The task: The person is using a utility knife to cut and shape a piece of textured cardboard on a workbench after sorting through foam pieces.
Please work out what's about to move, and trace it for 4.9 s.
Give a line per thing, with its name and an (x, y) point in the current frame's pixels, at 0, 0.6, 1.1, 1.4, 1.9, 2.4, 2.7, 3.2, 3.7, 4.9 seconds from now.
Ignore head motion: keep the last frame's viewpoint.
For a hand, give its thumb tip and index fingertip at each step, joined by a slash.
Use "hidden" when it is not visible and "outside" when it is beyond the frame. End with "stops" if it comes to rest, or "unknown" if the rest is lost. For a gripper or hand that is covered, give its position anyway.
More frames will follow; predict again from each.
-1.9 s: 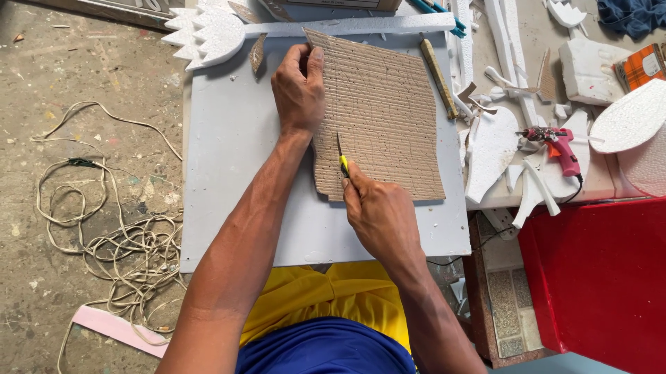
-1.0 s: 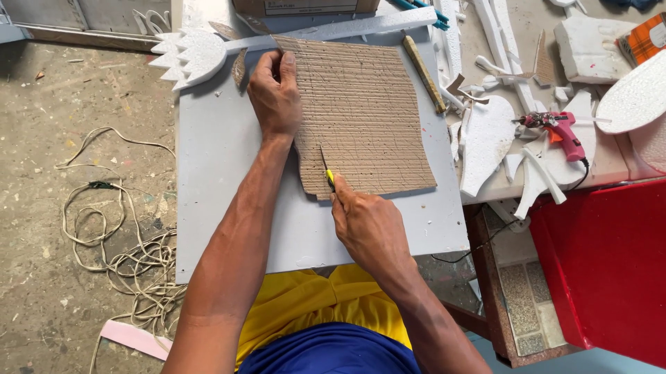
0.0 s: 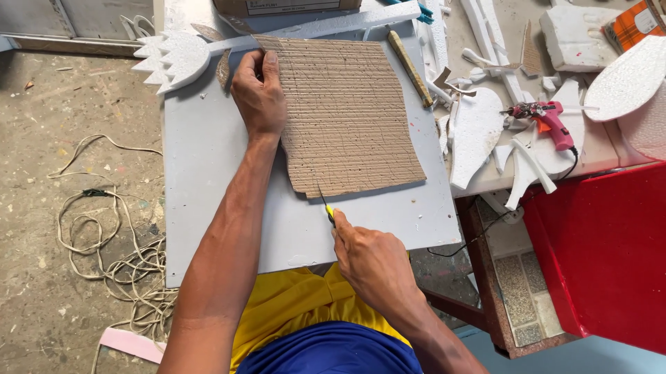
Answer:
yellow utility knife: (329, 211) (414, 111) (465, 88) (558, 71) (320, 41) (377, 44) (371, 47) (376, 51) (431, 49) (352, 83)
large textured cardboard sheet: (344, 116) (345, 106) (404, 84) (457, 76) (462, 82) (462, 82) (462, 82) (462, 82) (469, 75) (363, 58)
long textured cardboard strip: hidden (293, 128) (266, 126) (284, 131) (268, 136) (276, 145) (253, 122) (291, 134) (291, 130) (249, 114)
left hand: (269, 51)/(275, 62) (252, 52)/(263, 60) (249, 51)/(266, 61) (286, 66)/(285, 52) (286, 73)/(289, 60) (301, 83)/(305, 78) (288, 56)/(285, 56) (323, 68)/(320, 70) (311, 63)/(311, 65) (245, 34)/(249, 39)
right hand: (335, 239)/(336, 210) (389, 108)/(413, 105) (424, 86)/(441, 93) (522, 65)/(546, 80) (320, 54)/(318, 40) (379, 51)/(375, 47) (373, 56)/(368, 52) (371, 54)/(377, 47) (413, 89)/(435, 58) (364, 127)/(361, 91)

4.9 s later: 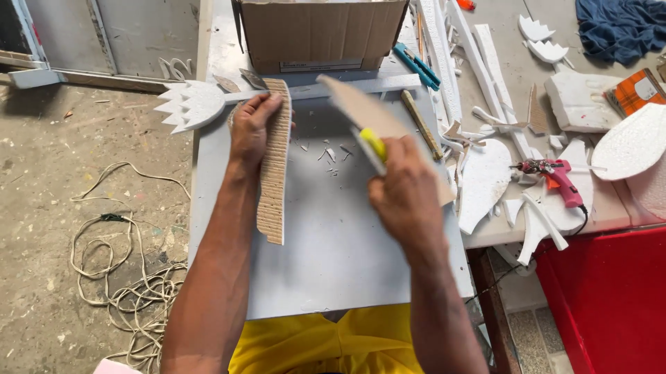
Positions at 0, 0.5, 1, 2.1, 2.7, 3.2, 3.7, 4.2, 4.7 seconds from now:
yellow utility knife: (373, 143) (373, 131) (380, 132) (354, 116) (354, 118) (357, 120) (356, 128) stops
large textured cardboard sheet: (387, 130) (335, 191) stops
long textured cardboard strip: (275, 163) (268, 157) (315, 180) stops
left hand: (278, 96)/(281, 99) (263, 87)/(266, 90) (328, 116)/(335, 116) (328, 115)/(330, 115) (329, 118)/(333, 119) (329, 123)/(333, 118) (329, 122)/(330, 116) stops
right hand: (382, 183)/(380, 150) (361, 147)/(354, 139) (373, 144)/(370, 132) (363, 122)/(354, 113) (370, 125)/(358, 118) (373, 130)/(369, 128) (365, 133)/(377, 152) (360, 135)/(368, 149) (360, 136)/(369, 157)

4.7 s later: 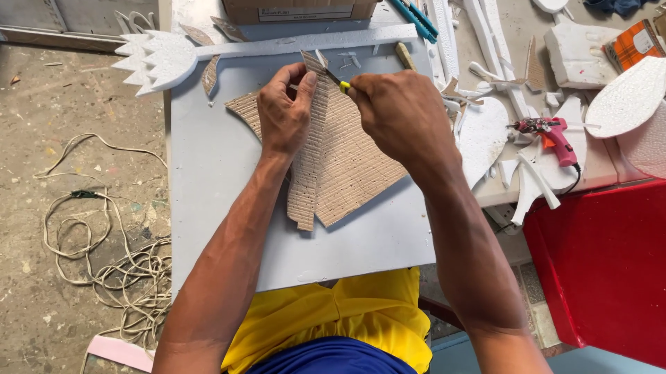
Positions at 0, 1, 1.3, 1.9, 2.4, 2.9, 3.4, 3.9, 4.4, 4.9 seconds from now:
yellow utility knife: (344, 86) (330, 100) (332, 104) (333, 110) (337, 131) (449, 88) (386, 59) (350, 91) (348, 96) (342, 95)
long textured cardboard strip: (308, 146) (305, 146) (304, 146) (305, 147) (305, 145) (327, 59) (400, 49) (378, 48) (373, 56) (375, 67)
left hand: (314, 75)/(314, 68) (309, 72)/(309, 67) (309, 73)/(307, 66) (309, 72)/(308, 67) (306, 69)/(307, 68) (257, 40)/(238, 34) (322, 83)/(320, 71) (312, 79)/(313, 73) (315, 83)/(316, 75) (313, 88)/(317, 78)
right hand: (353, 91)/(363, 116) (335, 102)/(339, 123) (336, 108)/(343, 134) (337, 118)/(353, 142) (346, 148)/(345, 147) (433, 104)/(431, 109) (379, 74)/(374, 64) (360, 110)/(356, 84) (362, 111)/(353, 90) (358, 107)/(346, 107)

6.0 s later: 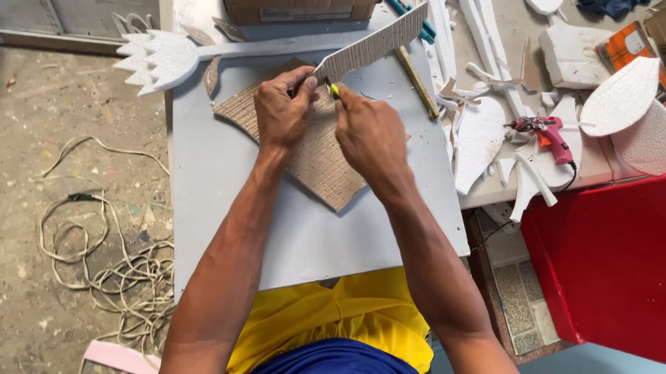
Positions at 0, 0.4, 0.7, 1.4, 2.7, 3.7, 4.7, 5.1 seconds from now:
yellow utility knife: (335, 91) (357, 88) (349, 78) (331, 77) (326, 82) (327, 84) stops
long textured cardboard strip: (373, 47) (366, 76) stops
small leaf-shaped cardboard piece: hidden (295, 67) (308, 68) (310, 75) (311, 76) stops
left hand: (316, 80)/(313, 68) (286, 67)/(286, 50) (306, 72)/(296, 49) (307, 77)/(302, 59) (308, 76)/(303, 59) (307, 78)/(301, 64) stops
right hand: (339, 103)/(336, 101) (363, 104)/(358, 97) (353, 96)/(359, 71) (335, 92)/(337, 67) (332, 95)/(326, 81) (335, 91)/(325, 101) (332, 92)/(340, 113) (338, 98)/(344, 111)

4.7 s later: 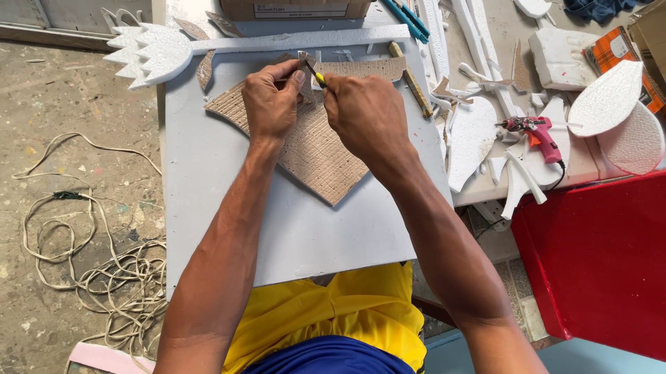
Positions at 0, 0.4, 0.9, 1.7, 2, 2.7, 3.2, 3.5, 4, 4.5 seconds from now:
yellow utility knife: (321, 80) (324, 82) (321, 87) (320, 99) (318, 101) (316, 102) (318, 105) (352, 93) (334, 81) (317, 87)
small leaf-shaped cardboard piece: (305, 75) (306, 75) (305, 74) (303, 70) (300, 69) (298, 63) (292, 57) (278, 52) (315, 54) (305, 57)
left hand: (303, 73)/(299, 60) (303, 74)/(298, 61) (303, 74)/(297, 60) (299, 70)/(292, 57) (299, 70)/(294, 58) (296, 65)/(292, 52) (290, 57)/(284, 43) (269, 50)/(246, 19) (313, 65)/(314, 45) (317, 66)/(313, 53)
right hand: (328, 86)/(335, 107) (333, 92)/(339, 105) (329, 96)/(336, 110) (327, 106)/(333, 129) (323, 110)/(325, 120) (323, 112)/(329, 123) (325, 120)/(329, 120) (355, 107)/(355, 98) (342, 85)/(328, 80) (325, 92)/(312, 80)

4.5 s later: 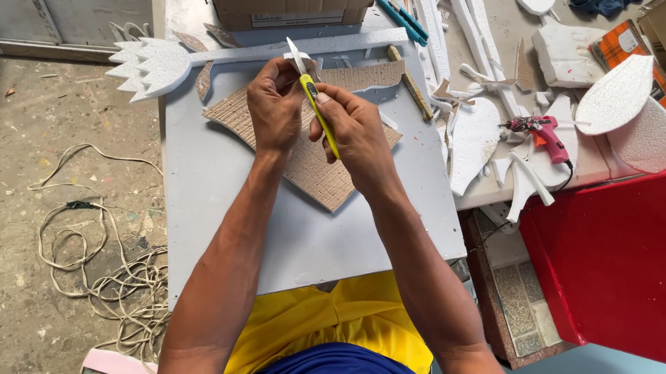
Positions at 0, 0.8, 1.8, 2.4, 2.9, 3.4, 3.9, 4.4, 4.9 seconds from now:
yellow utility knife: (312, 96) (310, 102) (305, 89) (295, 124) (370, 89) (350, 88) (341, 73) (336, 112) (336, 112)
small leaf-shaped cardboard piece: (300, 66) (292, 65) (297, 63) (294, 64) (300, 70) (296, 65) (306, 70) (281, 59) (293, 69)
left hand: (312, 74)/(308, 62) (303, 69)/(300, 55) (305, 73)/(308, 60) (303, 76)/(293, 53) (306, 77)/(297, 62) (298, 66)/(288, 59) (308, 73)/(303, 61) (278, 59)/(273, 56) (291, 68)/(284, 61)
right hand: (320, 101)/(307, 89) (316, 108)/(302, 99) (313, 94)/(298, 86) (302, 129)/(289, 114) (374, 89)/(366, 77) (347, 79)/(343, 67) (345, 97)/(344, 64) (380, 79)/(377, 70) (413, 91)/(421, 82)

